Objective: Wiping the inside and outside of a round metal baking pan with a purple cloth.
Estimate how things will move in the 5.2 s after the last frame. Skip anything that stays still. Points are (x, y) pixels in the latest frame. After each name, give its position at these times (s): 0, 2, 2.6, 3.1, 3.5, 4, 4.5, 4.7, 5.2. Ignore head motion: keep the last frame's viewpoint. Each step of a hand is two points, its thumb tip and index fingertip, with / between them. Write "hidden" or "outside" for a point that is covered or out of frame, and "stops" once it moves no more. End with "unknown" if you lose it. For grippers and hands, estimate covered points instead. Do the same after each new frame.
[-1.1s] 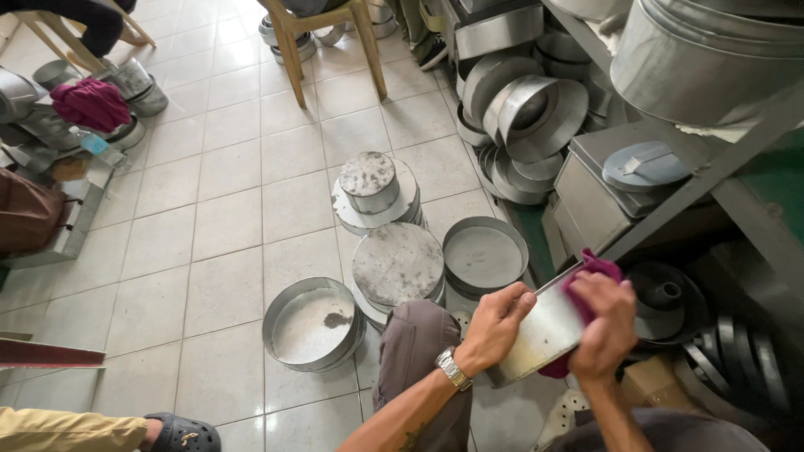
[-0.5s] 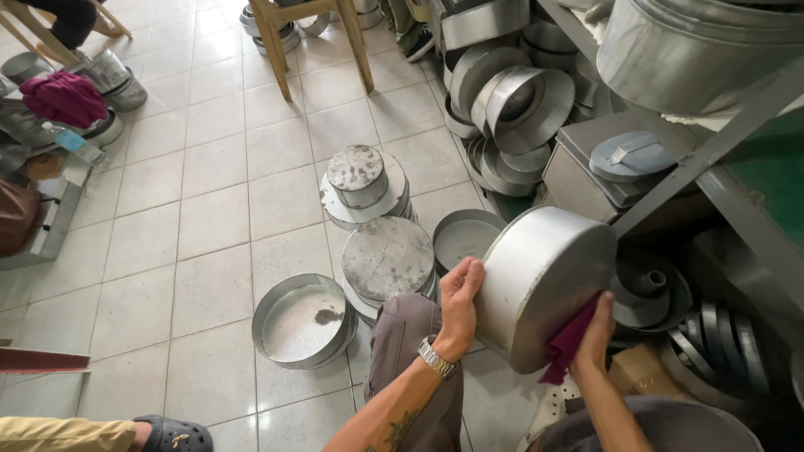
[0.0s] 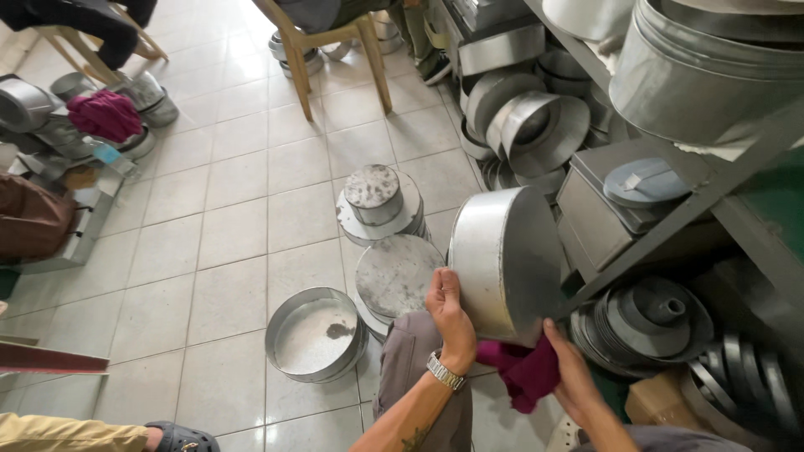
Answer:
round metal baking pan: (505, 264) (540, 295) (549, 387) (530, 342) (543, 327) (569, 316) (591, 321) (592, 318) (600, 316)
purple cloth: (521, 368) (566, 371) (626, 387) (570, 386) (552, 376) (587, 353) (584, 356) (569, 361) (603, 351)
left hand: (447, 277)/(454, 302) (533, 310)/(524, 326) (551, 339)/(537, 354) (552, 295)/(527, 276) (574, 332)/(552, 275) (550, 366)/(558, 277) (544, 357)/(557, 288) (538, 348)/(557, 285) (532, 349)/(555, 284)
right hand: (551, 328)/(527, 326) (597, 341)/(582, 318) (605, 355)/(587, 357) (543, 356)/(542, 326) (557, 353)/(561, 332) (603, 330)/(598, 316) (612, 334)/(614, 321) (592, 334)/(597, 323) (634, 332)/(647, 314)

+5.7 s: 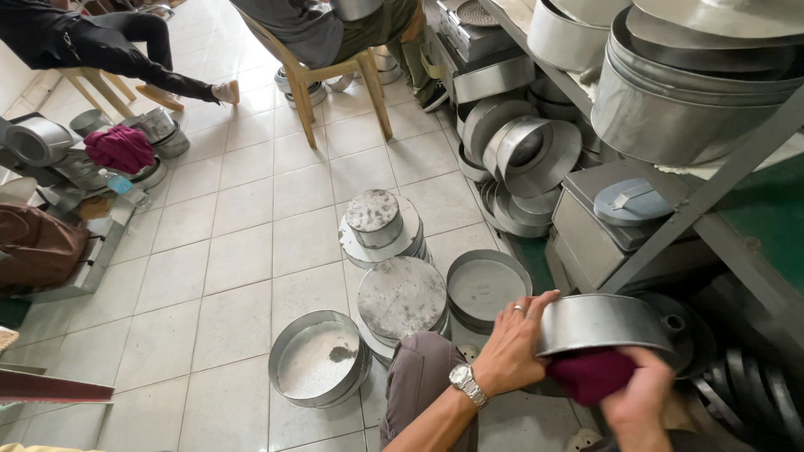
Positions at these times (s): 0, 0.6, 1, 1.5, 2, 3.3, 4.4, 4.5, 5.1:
round metal baking pan: (601, 339) (595, 331) (601, 317) (602, 330) (601, 331) (604, 330) (597, 324) (600, 324) (633, 338)
purple cloth: (590, 374) (603, 369) (614, 356) (596, 368) (579, 379) (605, 376) (589, 376) (613, 366) (581, 365)
left hand: (539, 369)/(557, 301) (534, 365)/(557, 295) (535, 356)/(556, 287) (543, 367)/(564, 294) (546, 365)/(568, 292) (544, 362)/(566, 297) (546, 368)/(568, 296) (549, 366)/(566, 295) (586, 340)/(563, 289)
right hand: (619, 352)/(629, 332) (632, 342)/(630, 329) (654, 336)/(644, 317) (626, 354)/(630, 344) (592, 359)/(598, 346) (644, 350)/(655, 337) (605, 349)/(610, 334) (648, 347)/(651, 340) (596, 342)/(587, 319)

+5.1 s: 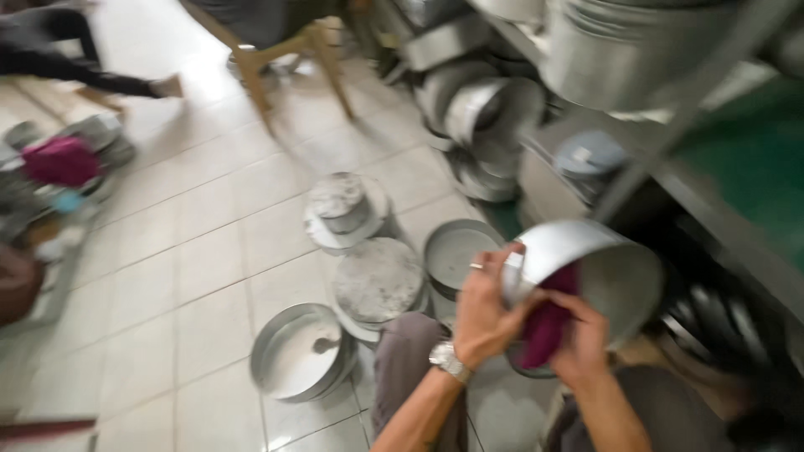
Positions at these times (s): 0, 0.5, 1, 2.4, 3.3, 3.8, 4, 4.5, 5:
round metal baking pan: (588, 289) (561, 304) (572, 330) (528, 299) (521, 312) (523, 301) (513, 312) (538, 294) (528, 296)
purple cloth: (546, 320) (547, 300) (544, 323) (530, 337) (586, 301) (509, 329) (546, 317) (520, 344) (554, 338)
left hand: (543, 298)/(518, 251) (494, 274)/(485, 249) (530, 290)/(518, 261) (484, 282)/(471, 252) (488, 283)/(476, 253) (491, 283)/(474, 252) (491, 288)/(475, 255) (524, 303)/(497, 261) (505, 287)/(479, 250)
right hand: (558, 296)/(548, 275) (504, 325)/(490, 297) (522, 291)/(523, 280) (531, 320)/(525, 295) (600, 297)/(602, 277) (508, 369)/(475, 355) (555, 362)/(520, 351) (524, 338)/(511, 308) (570, 349)/(538, 317)

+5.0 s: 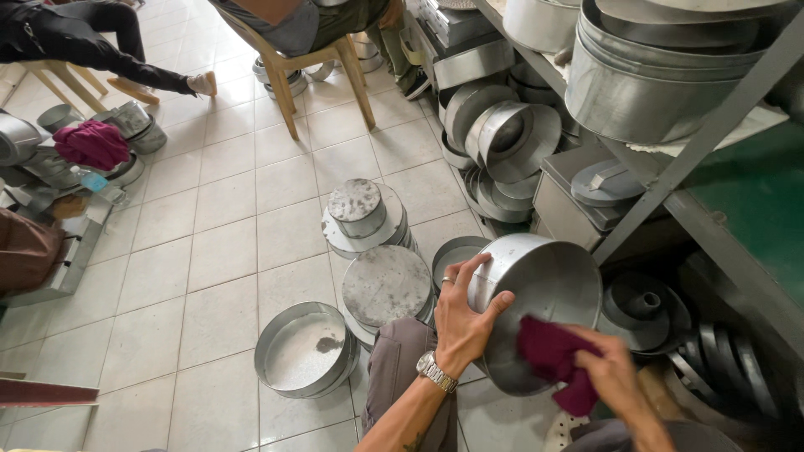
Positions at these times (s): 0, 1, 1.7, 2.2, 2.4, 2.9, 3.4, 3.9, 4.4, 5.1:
round metal baking pan: (535, 311) (528, 295) (563, 310) (558, 302) (555, 310) (555, 307) (554, 301) (562, 308) (574, 317) (577, 311)
purple cloth: (557, 359) (537, 338) (558, 354) (563, 341) (548, 346) (537, 352) (557, 338) (566, 342) (558, 350) (573, 346)
left hand: (513, 300)/(490, 263) (510, 296)/(481, 258) (559, 333)/(537, 280) (519, 349)/(523, 276) (518, 351)/(521, 275) (508, 344)/(517, 270) (510, 342)/(516, 272) (514, 343)/(526, 278) (520, 353)/(539, 284) (518, 350)/(547, 283)
right hand: (571, 372)/(542, 337) (548, 384)/(513, 360) (561, 345)/(557, 316) (568, 346)/(574, 314) (552, 349)/(558, 317) (539, 350)/(545, 319) (570, 337)/(579, 313) (590, 335)/(600, 321) (568, 338)/(578, 318) (600, 330)/(607, 321)

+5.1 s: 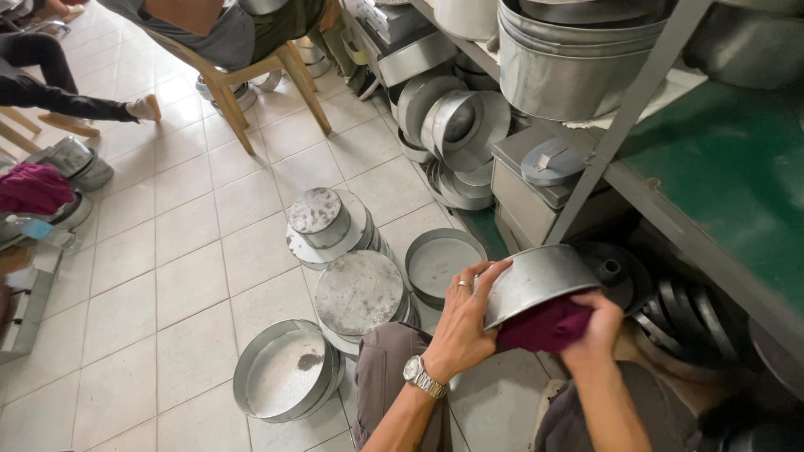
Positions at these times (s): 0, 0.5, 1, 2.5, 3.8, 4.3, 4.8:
round metal baking pan: (540, 291) (538, 297) (528, 291) (529, 288) (524, 325) (497, 303) (508, 291)
purple cloth: (545, 324) (517, 335) (515, 335) (514, 323) (528, 281) (518, 334) (482, 319)
left hand: (491, 338)/(508, 269) (496, 339)/(496, 262) (491, 337)/(490, 265) (491, 331)/(479, 261) (491, 300)/(476, 259) (470, 298)/(450, 255) (472, 290)/(448, 250)
right hand: (567, 304)/(573, 294) (528, 309)/(538, 300) (528, 313)/(535, 304) (532, 312)/(533, 290) (488, 295)/(498, 279) (514, 339)/(515, 313) (503, 299)/(497, 286)

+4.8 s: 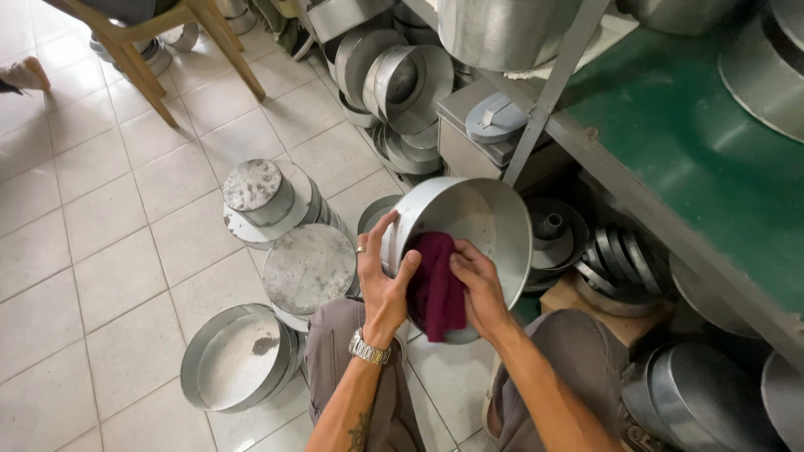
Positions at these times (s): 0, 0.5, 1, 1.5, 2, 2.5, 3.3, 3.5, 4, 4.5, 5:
round metal baking pan: (459, 255) (458, 255) (448, 254) (437, 240) (437, 241) (470, 245) (469, 258) (465, 254) (476, 250) stops
purple cloth: (436, 285) (451, 285) (450, 260) (452, 304) (438, 333) (468, 287) (472, 285) (485, 276) (476, 286) (466, 293) (461, 301)
left hand: (422, 258)/(396, 218) (410, 248)/(389, 217) (409, 252)/(382, 216) (405, 255)/(371, 215) (426, 261)/(388, 223) (459, 301)/(428, 227) (442, 302)/(431, 228) (440, 298)/(428, 229) (440, 299)/(432, 227) (447, 301)/(439, 222) (462, 300)/(439, 226)
right hand: (455, 262)/(449, 251) (415, 301)/(409, 287) (436, 290)/(428, 249) (447, 324)/(414, 311) (422, 328)/(416, 331) (475, 275)/(479, 266) (482, 272)/(484, 264) (494, 264)/(493, 253) (494, 267)/(494, 253) (475, 276)/(478, 260) (471, 281)/(475, 268)

